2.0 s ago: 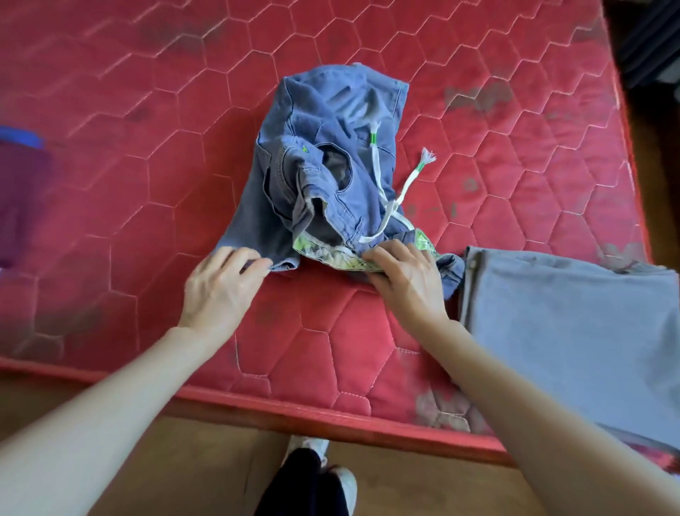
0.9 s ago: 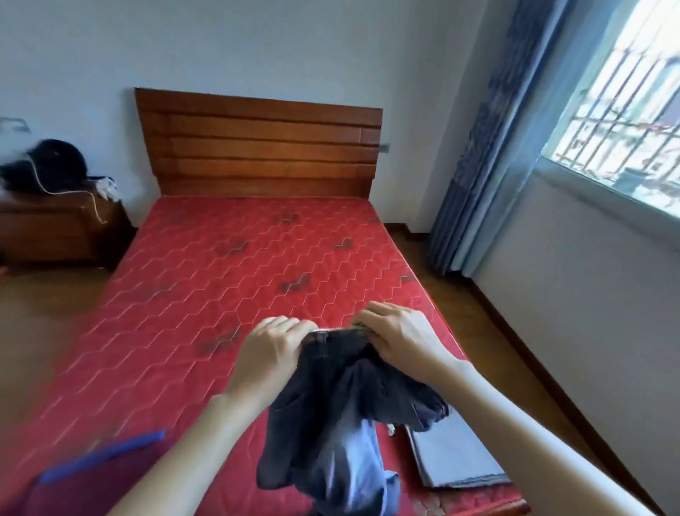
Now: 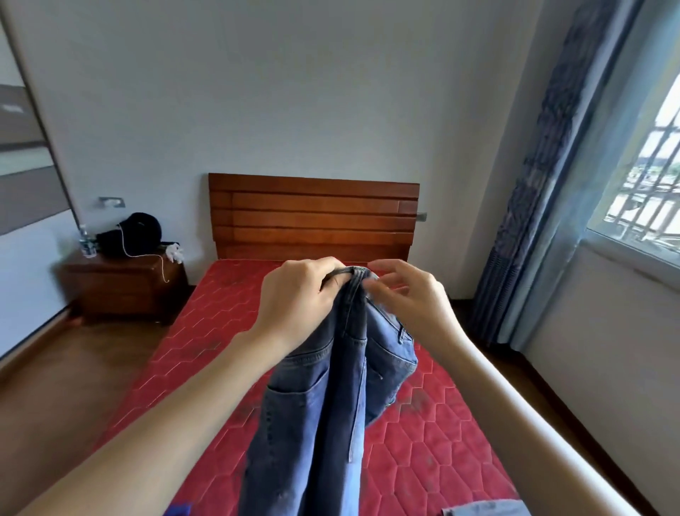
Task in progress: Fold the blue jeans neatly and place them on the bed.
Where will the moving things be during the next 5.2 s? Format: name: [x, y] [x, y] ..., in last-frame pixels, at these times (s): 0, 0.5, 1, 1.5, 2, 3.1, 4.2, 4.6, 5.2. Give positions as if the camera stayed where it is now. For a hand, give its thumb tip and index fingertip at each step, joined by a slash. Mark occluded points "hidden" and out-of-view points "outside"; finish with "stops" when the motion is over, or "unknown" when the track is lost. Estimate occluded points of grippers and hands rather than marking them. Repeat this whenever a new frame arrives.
blue jeans: [324, 388] [376, 421] [442, 409] [410, 376] [348, 388] [350, 375] [365, 370] [334, 408] [324, 455]
left hand: [349, 269]/[349, 269] [396, 280]/[396, 248] [422, 265]/[409, 271] [382, 219]/[385, 228] [247, 255]/[260, 247] [228, 254]/[215, 253] [293, 254]/[295, 260] [336, 258]/[333, 254] [307, 341]/[310, 307]
right hand: [363, 284]/[366, 267] [420, 298]/[421, 279] [485, 286]/[480, 284] [462, 317]/[466, 263] [464, 282]/[450, 274] [486, 235]/[489, 233] [405, 248]/[420, 242] [350, 281]/[339, 263] [367, 304]/[350, 293]

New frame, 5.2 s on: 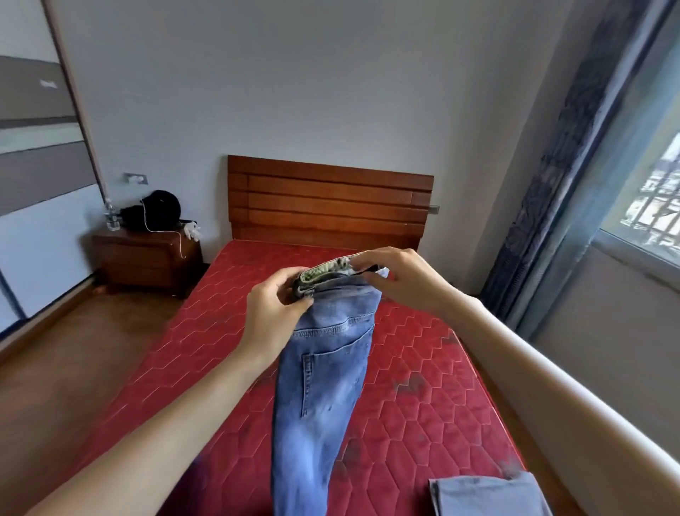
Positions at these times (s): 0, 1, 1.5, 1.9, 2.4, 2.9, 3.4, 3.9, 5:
blue jeans: [319, 394] [327, 403] [356, 352] [369, 354] [361, 373] [345, 369] [321, 337] [340, 283] [343, 417]
left hand: [310, 300]/[314, 271] [313, 288]/[305, 258] [354, 244]/[335, 206] [357, 247]/[348, 232] [355, 256]/[341, 246] [366, 241]/[343, 225] [349, 195]/[329, 173] [312, 256]/[313, 260] [305, 423]/[299, 423]
right hand: [365, 272]/[350, 262] [379, 286]/[368, 277] [400, 214]/[380, 208] [421, 205]/[399, 197] [404, 225]/[398, 218] [373, 245]/[386, 227] [349, 206]/[353, 184] [402, 73]/[406, 52] [377, 282]/[381, 275]

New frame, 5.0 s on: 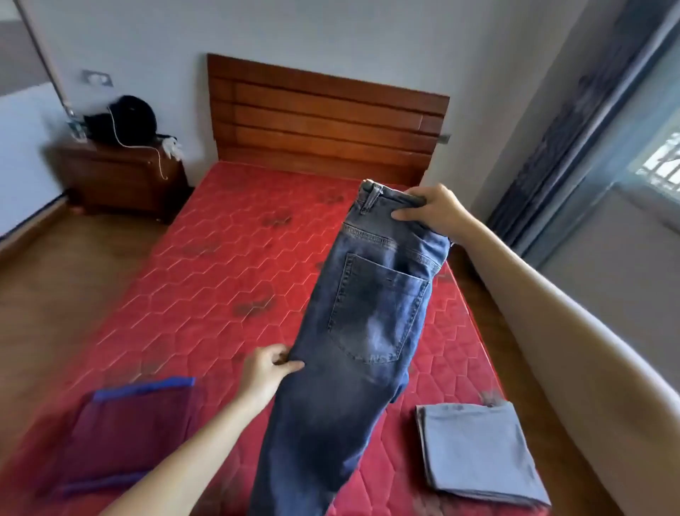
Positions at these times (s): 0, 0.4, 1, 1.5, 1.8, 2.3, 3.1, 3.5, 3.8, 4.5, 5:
blue jeans: [345, 367] [305, 369] [295, 363] [294, 338] [295, 339] [295, 341] [291, 350] [291, 353] [294, 356] [293, 357] [289, 360]
left hand: [302, 370]/[296, 370] [278, 370]/[271, 372] [265, 361]/[262, 360] [268, 328]/[265, 332] stops
right hand: [392, 220]/[397, 212] [336, 288]/[338, 282] [302, 294]/[307, 293] [296, 280]/[302, 280] [297, 281]/[300, 271] [284, 288]/[282, 279] [327, 323]/[330, 315] [325, 337]/[323, 327] [344, 338]/[340, 333] [344, 338]/[339, 334] [307, 329]/[314, 320]

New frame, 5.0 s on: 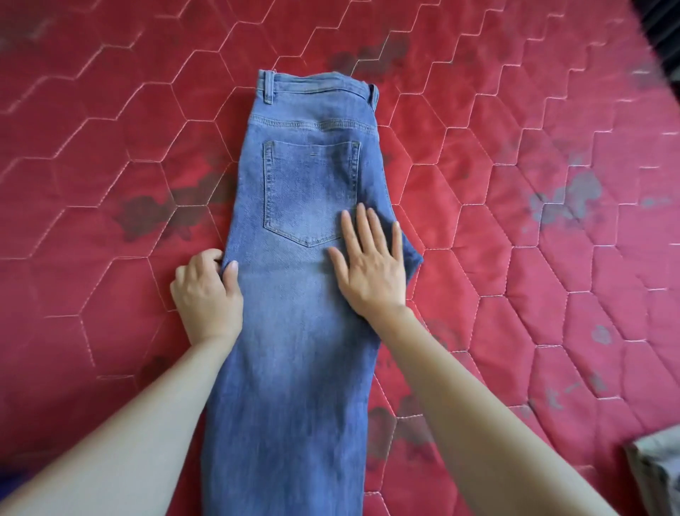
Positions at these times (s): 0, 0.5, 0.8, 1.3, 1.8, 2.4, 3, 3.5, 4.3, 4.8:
blue jeans: [300, 319] [290, 323] [301, 328] [293, 386] [293, 411] [286, 439] [265, 507] [288, 402] [264, 506] outside
left hand: [228, 265]/[218, 260] [229, 265]/[218, 259] [235, 271]/[220, 263] [216, 431]/[203, 421] [226, 486]/[232, 497] outside outside outside/[196, 511] outside outside
right hand: [333, 249]/[348, 217] [305, 290]/[317, 253] [362, 337]/[388, 303] [355, 427]/[363, 412] [321, 513]/outside outside outside outside/[340, 501] outside outside

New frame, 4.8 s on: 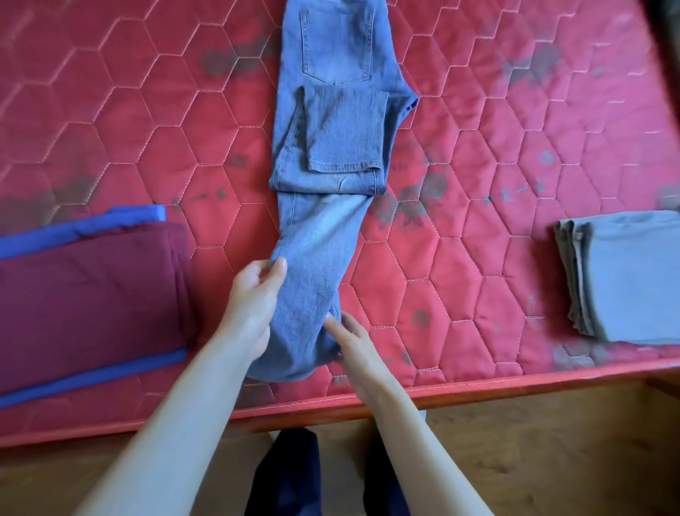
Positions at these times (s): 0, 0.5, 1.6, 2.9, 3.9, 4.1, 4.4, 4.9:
blue jeans: [329, 176] [330, 179] [329, 188] [326, 203] [329, 196] stops
left hand: [284, 258]/[289, 263] [278, 280]/[272, 288] [284, 314]/[285, 317] [288, 424]/[281, 431] [280, 274]/[263, 243] [321, 310]/[319, 278] [303, 386]/[298, 351] [311, 277]/[304, 242]
right hand: [316, 318]/[314, 311] [358, 344]/[365, 361] [361, 317]/[370, 323] [359, 412]/[366, 419] [372, 277]/[396, 256] [328, 305]/[334, 275] [348, 385]/[361, 352] [355, 267]/[375, 239]

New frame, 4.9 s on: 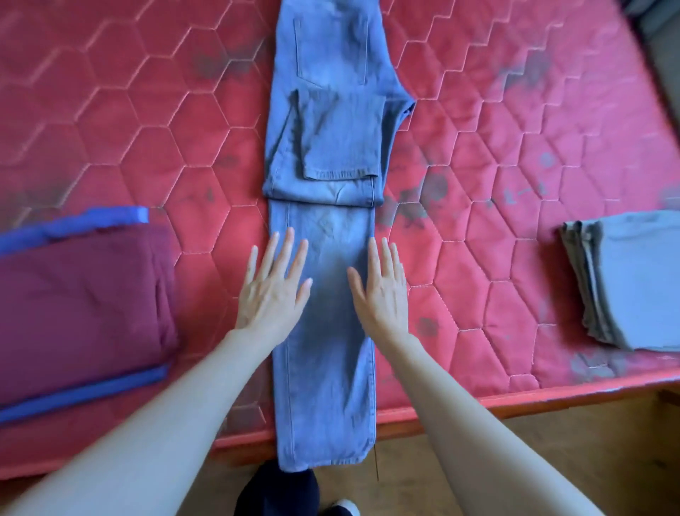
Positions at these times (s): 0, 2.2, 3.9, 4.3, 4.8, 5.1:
left hand: [307, 281]/[299, 243] [279, 498]/[283, 459] [269, 271]/[266, 242] unknown
right hand: [354, 269]/[375, 239] [358, 477]/[359, 445] [381, 273]/[388, 247] unknown

